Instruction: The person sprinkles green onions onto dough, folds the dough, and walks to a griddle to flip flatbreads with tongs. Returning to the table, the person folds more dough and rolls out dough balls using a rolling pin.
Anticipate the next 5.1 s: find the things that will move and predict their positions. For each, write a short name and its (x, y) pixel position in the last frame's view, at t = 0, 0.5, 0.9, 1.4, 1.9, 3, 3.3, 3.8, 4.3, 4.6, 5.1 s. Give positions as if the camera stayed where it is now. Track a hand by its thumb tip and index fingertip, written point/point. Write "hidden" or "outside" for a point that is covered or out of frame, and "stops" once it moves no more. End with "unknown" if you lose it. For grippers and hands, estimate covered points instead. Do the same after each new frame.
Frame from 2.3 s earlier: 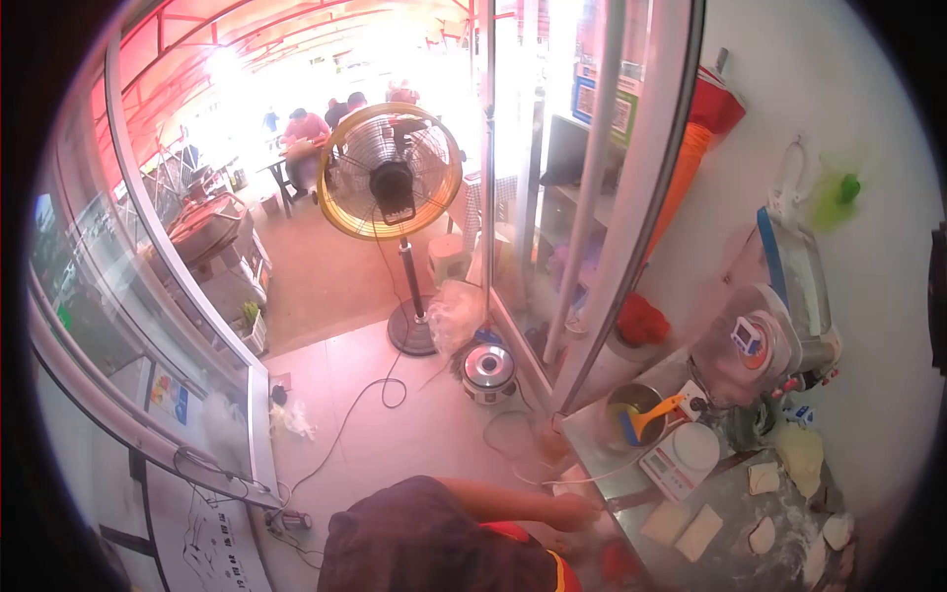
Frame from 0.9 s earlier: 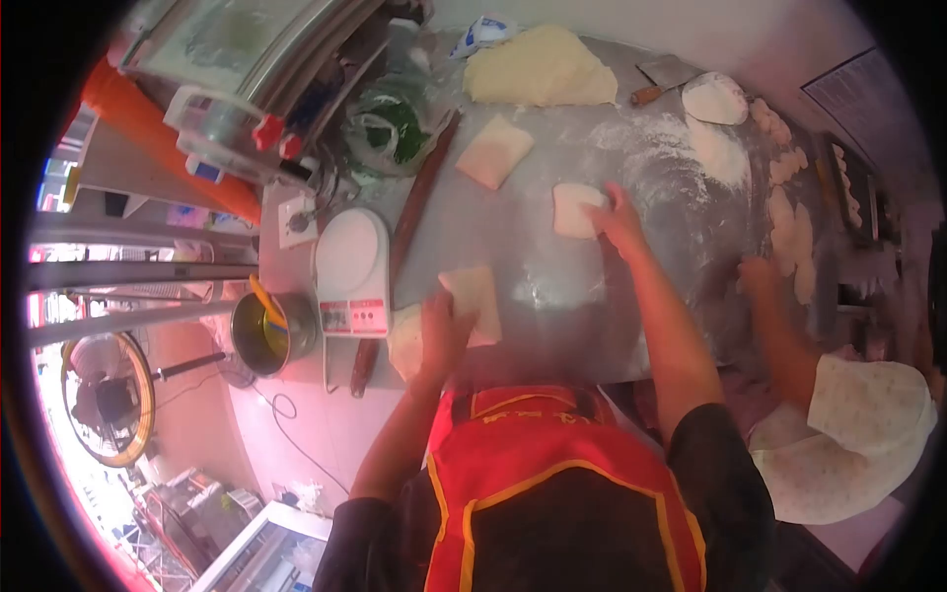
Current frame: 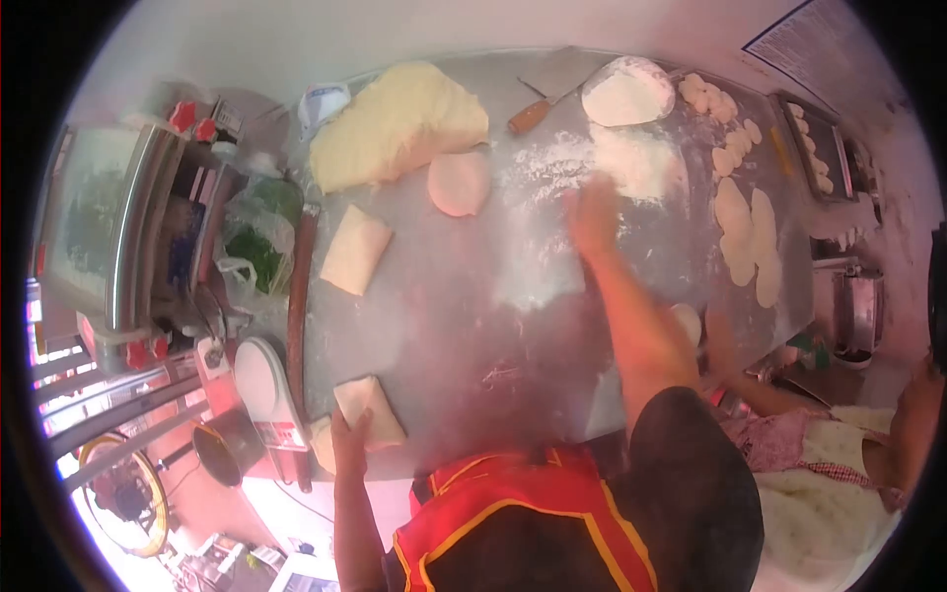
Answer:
folded dough piece: (368, 413) (370, 417) (458, 344) (461, 342) (467, 337) (449, 377) (453, 356) (464, 374) (464, 374) (473, 368) (452, 350)
left hand: (368, 415)/(356, 403) (370, 411)/(364, 393) (433, 344)/(419, 318) (461, 330)/(451, 291) (444, 323)/(428, 299) (401, 402)/(391, 383) (395, 380)/(389, 364) (451, 365)/(440, 340) (462, 393)/(461, 367) (451, 364)/(446, 347) (473, 349)/(458, 313)
right hand: (565, 199)/(592, 179) (501, 311)/(508, 279) (472, 323)/(474, 303) (448, 332)/(464, 289) (481, 313)/(494, 285) (423, 371)/(415, 354) (477, 357)/(495, 343) (476, 355)/(471, 337) (488, 390)/(486, 364) (516, 372)/(497, 369) (526, 336)/(506, 335)

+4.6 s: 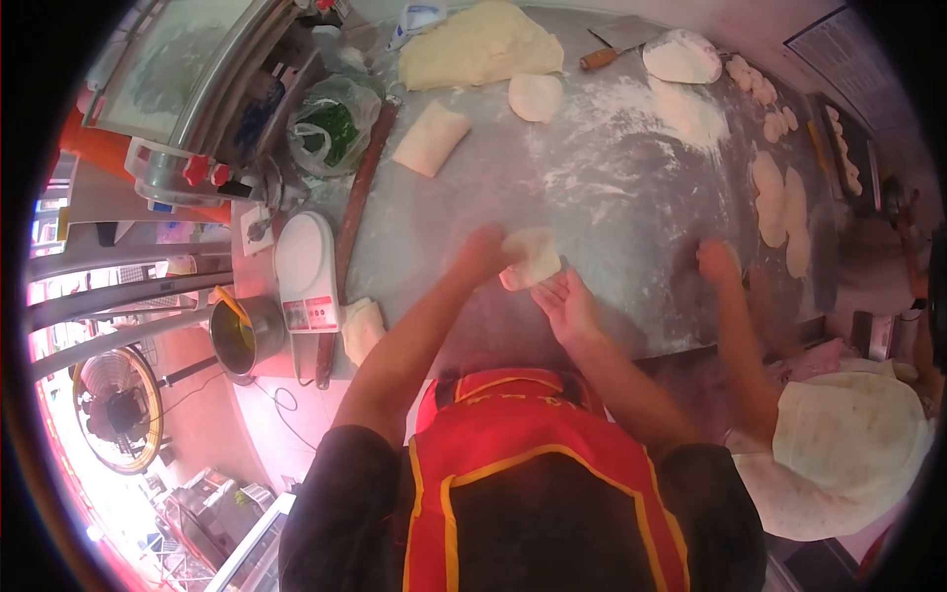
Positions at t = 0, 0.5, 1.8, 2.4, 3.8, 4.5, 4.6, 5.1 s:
folded dough piece: (530, 258) (514, 232) (514, 241) (521, 247) (426, 123) stops
folded dough piece: (431, 139) (431, 139) (431, 139) (431, 139) (515, 220) (515, 220) (517, 220) (517, 236)
left hand: (508, 252)/(505, 236) (534, 236)/(525, 198) (483, 242)/(476, 230) (486, 214)/(475, 207) (495, 213)/(481, 185) (518, 256)/(511, 221) (507, 237)/(498, 206) (510, 245)/(508, 215)
right hand: (571, 266)/(550, 267) (586, 230)/(564, 232) (532, 241)/(537, 227) (515, 239)/(524, 210) (530, 207)/(541, 180) (512, 263)/(526, 219) (523, 240)/(538, 200) (529, 246)/(526, 215)

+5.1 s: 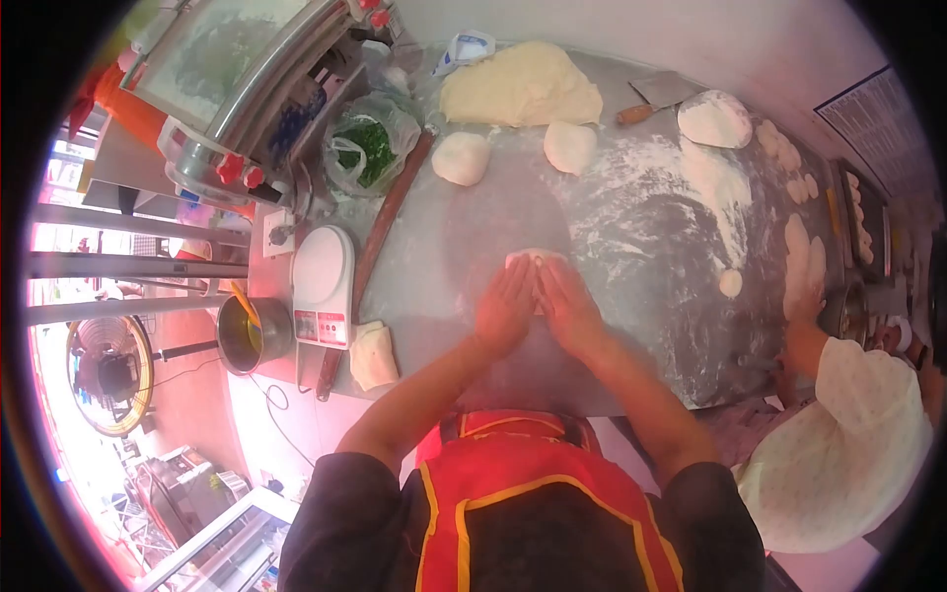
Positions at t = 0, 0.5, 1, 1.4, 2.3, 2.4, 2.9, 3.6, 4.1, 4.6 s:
folded dough piece: (534, 284) (536, 276) (513, 279) (523, 281) (529, 286) (531, 284) (509, 278) (506, 272) (490, 278) (501, 274)
left hand: (526, 292)/(529, 263) (492, 294)/(489, 276) (449, 288)/(443, 273) (502, 261)/(494, 251) (510, 283)/(501, 265) (517, 289)/(511, 268) (521, 281)/(514, 245) (524, 281)/(514, 241) (478, 265)/(469, 256) (471, 290)/(471, 279)
right hand: (545, 296)/(546, 267) (536, 255)/(537, 239) (535, 286)/(548, 284) (523, 255)/(529, 236) (566, 303)/(554, 304) (562, 298)/(540, 299) (571, 280)/(546, 285) (545, 235)/(522, 258) (497, 274)/(502, 244) (486, 287)/(487, 250)

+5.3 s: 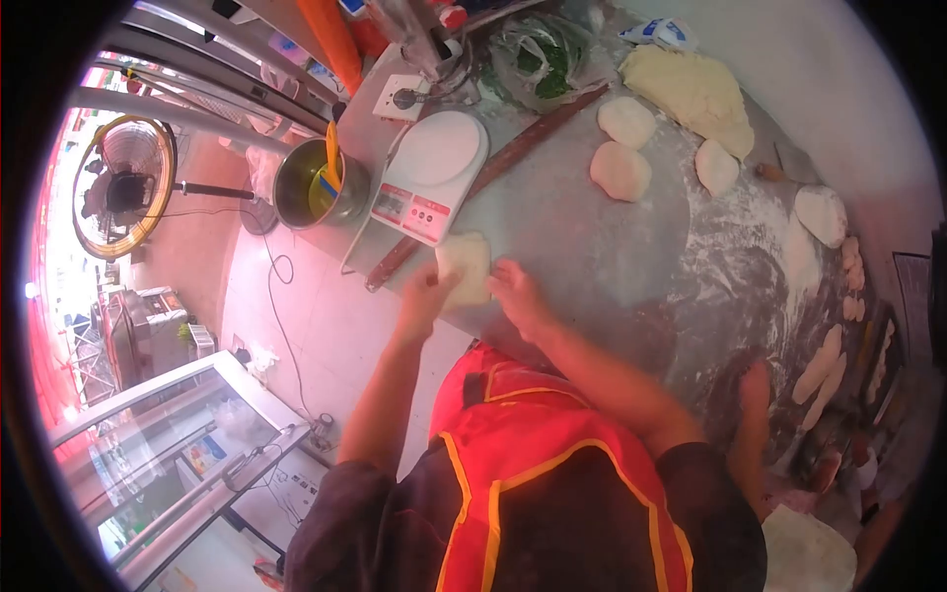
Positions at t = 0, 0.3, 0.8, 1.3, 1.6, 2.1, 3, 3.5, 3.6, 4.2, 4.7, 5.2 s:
folded dough piece: (463, 269) (559, 262) (733, 268) (645, 270) (648, 252) (651, 281) (642, 272) (643, 280) (642, 281) (647, 282) (638, 266) (629, 266)
left hand: (461, 271)/(457, 272) (572, 282)/(565, 260) (663, 287)/(663, 266) (652, 280)/(662, 252) (651, 282)/(664, 247) (655, 302)/(657, 267) (648, 273)/(655, 238) (638, 242)/(633, 225) (647, 239)/(640, 230) (641, 284)/(651, 261) (615, 294)/(603, 297) (637, 242)/(633, 235)
right hand: (490, 277)/(497, 261) (575, 272)/(565, 261) (735, 261)/(750, 253) (653, 273)/(676, 249) (627, 276)/(655, 250) (650, 287)/(660, 274) (650, 266)/(670, 240) (672, 256)/(681, 247) (667, 252)/(672, 243) (663, 300)/(678, 281) (682, 255)/(684, 242) (660, 257)/(665, 244)

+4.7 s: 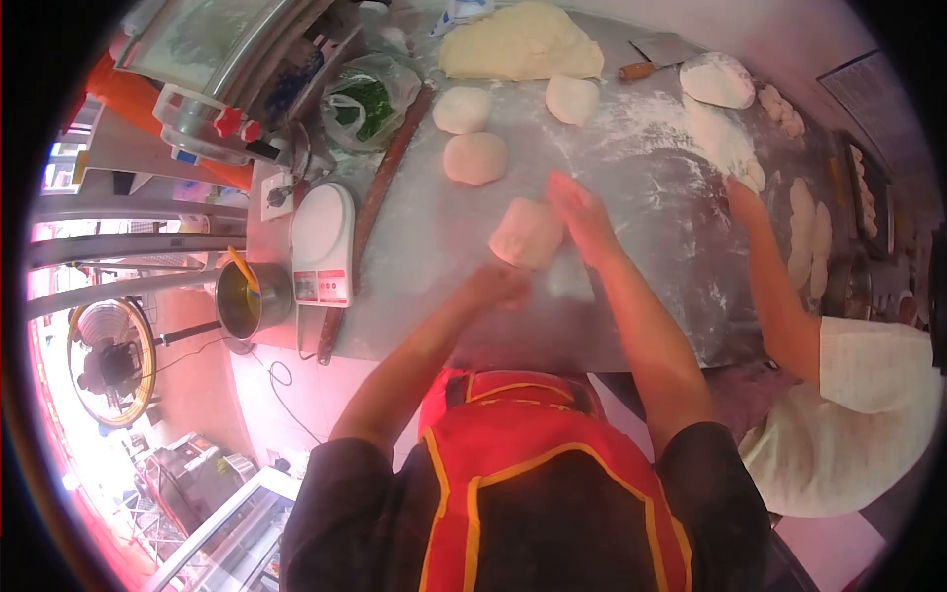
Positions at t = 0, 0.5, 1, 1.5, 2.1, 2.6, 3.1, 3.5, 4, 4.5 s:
folded dough piece: (527, 234) (526, 236) (524, 239) (532, 240) (536, 216) (533, 217) (531, 221) (525, 222) (533, 222) (534, 220)
left hand: (518, 270)/(513, 278) (518, 212)/(514, 207) (516, 262)/(522, 228) (526, 241)/(523, 222) (560, 228)/(555, 191) (557, 232)/(553, 192) (559, 232)/(555, 193) (499, 212)/(490, 197) (496, 217)/(493, 211) (475, 234)/(473, 224)
right hand: (559, 201)/(562, 187) (547, 213)/(549, 199) (524, 264)/(533, 230) (567, 249)/(543, 251) (600, 218)/(574, 227) (595, 208)/(566, 223) (570, 177)/(561, 199) (545, 201)/(556, 174) (533, 209)/(538, 177) (510, 234)/(509, 195)

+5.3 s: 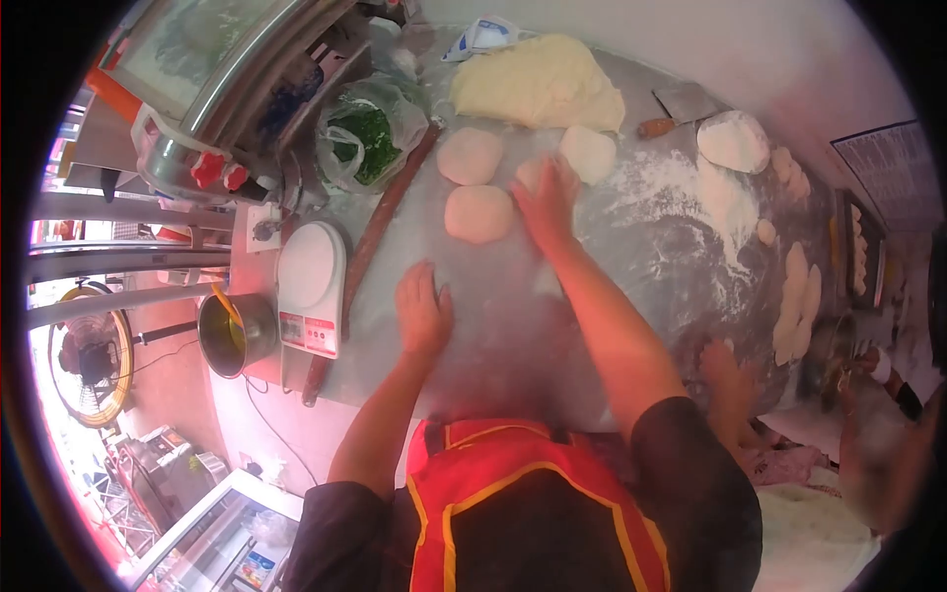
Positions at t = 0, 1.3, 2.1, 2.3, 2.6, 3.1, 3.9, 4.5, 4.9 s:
round dough piece: (589, 152) (553, 294) (543, 305) (547, 304) (544, 303) (544, 307) (509, 324) stops
long wooden rolling pin: (363, 256) (363, 256) (363, 256) (363, 256) (369, 252) (395, 295) (504, 356) (523, 282) (518, 333)
left hand: (444, 290)/(430, 265) (443, 292)/(431, 270) (530, 303)/(522, 283) (493, 321)/(488, 299) (329, 372)/(309, 366) (360, 428)/(354, 430) (393, 387)/(386, 374) (447, 228)/(430, 190) (433, 322)/(415, 285)
right hand: (515, 187)/(544, 156) (557, 307)/(578, 279) (538, 306)/(547, 275) (536, 305)/(544, 272) (529, 308)/(535, 277) (517, 309)/(531, 282) (590, 376)/(590, 354) (613, 264)/(631, 239) (592, 340)/(610, 313)

